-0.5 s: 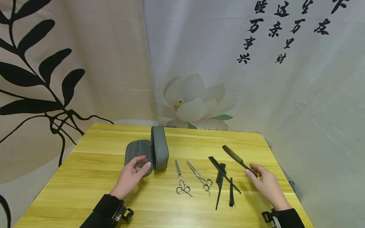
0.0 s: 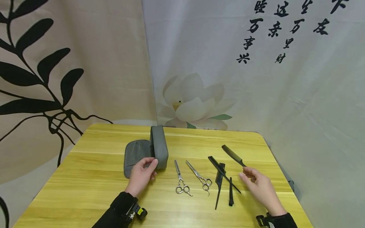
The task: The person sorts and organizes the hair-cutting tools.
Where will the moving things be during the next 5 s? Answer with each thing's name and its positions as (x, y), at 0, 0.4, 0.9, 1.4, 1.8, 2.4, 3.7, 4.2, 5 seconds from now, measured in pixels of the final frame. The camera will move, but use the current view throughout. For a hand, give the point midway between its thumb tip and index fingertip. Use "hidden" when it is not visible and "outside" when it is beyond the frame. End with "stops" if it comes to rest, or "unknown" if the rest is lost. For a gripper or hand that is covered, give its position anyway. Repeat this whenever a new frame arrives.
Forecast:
left hand: (154, 160) (156, 160) (157, 162) (157, 164) (157, 168) (157, 174) (162, 179) stops
right hand: (238, 170) (234, 173) (232, 174) (231, 175) (231, 176) (231, 176) (212, 178) (205, 181) (203, 181)

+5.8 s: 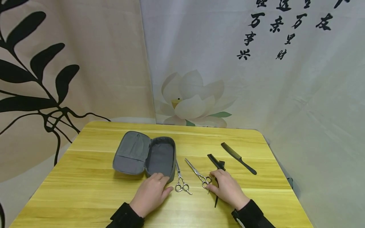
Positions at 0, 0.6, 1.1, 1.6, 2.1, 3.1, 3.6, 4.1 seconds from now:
gray zippered case: (146, 156) (149, 158) (149, 158) (143, 166) stops
black tail comb: (218, 166) (221, 169) (222, 171) (223, 168) (208, 167) (166, 173) (157, 166) (152, 159)
left hand: (169, 184) (172, 187) (170, 187) (167, 190) (169, 188) (167, 174) (158, 162) (149, 152)
right hand: (206, 180) (219, 175) (224, 178) (224, 175) (208, 172) (171, 188) (166, 194) (166, 194)

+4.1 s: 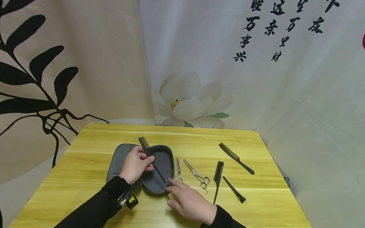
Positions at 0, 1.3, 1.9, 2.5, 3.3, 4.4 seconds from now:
black tail comb: (151, 159) (157, 167) stops
left hand: (148, 153) (160, 177) (161, 184) (161, 186) (163, 180) (166, 185)
right hand: (165, 194) (165, 192) (164, 193) (164, 193) (196, 182) (240, 167)

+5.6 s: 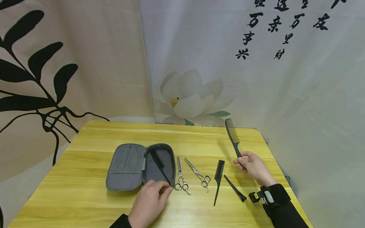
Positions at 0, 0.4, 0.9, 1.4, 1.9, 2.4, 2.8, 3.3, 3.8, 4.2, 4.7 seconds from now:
black wide-handled comb: (235, 143) (197, 139) (156, 160) (142, 144) (156, 160) (158, 166) stops
left hand: (170, 188) (167, 186) (158, 166) (138, 140) (151, 144) (150, 149) (150, 155) (150, 153) (149, 149) (148, 148) (146, 144)
right hand: (236, 158) (194, 160) (168, 178) (165, 186) (165, 190) stops

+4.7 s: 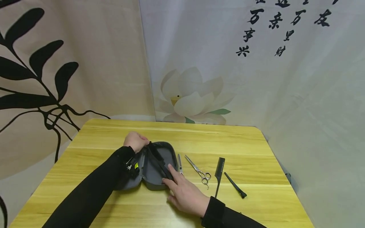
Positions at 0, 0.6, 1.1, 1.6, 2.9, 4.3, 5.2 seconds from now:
left hand: (146, 142) (168, 169) (164, 164) (167, 174) (164, 175) (175, 189) (170, 187)
right hand: (163, 188) (164, 187) (166, 184) (165, 185) (179, 186) (214, 168) (215, 169)

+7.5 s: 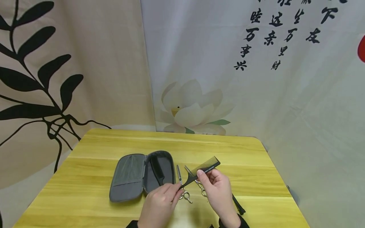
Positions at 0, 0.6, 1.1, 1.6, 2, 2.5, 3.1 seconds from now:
black tail comb: (194, 175) (162, 161) (154, 170) (182, 164) (185, 167) (177, 173) (164, 178)
left hand: (181, 187) (173, 180) (171, 184) (144, 175) (109, 181) (117, 180) (120, 180)
right hand: (196, 174) (181, 184) (175, 189) (190, 182) (192, 186) (185, 190) (171, 190)

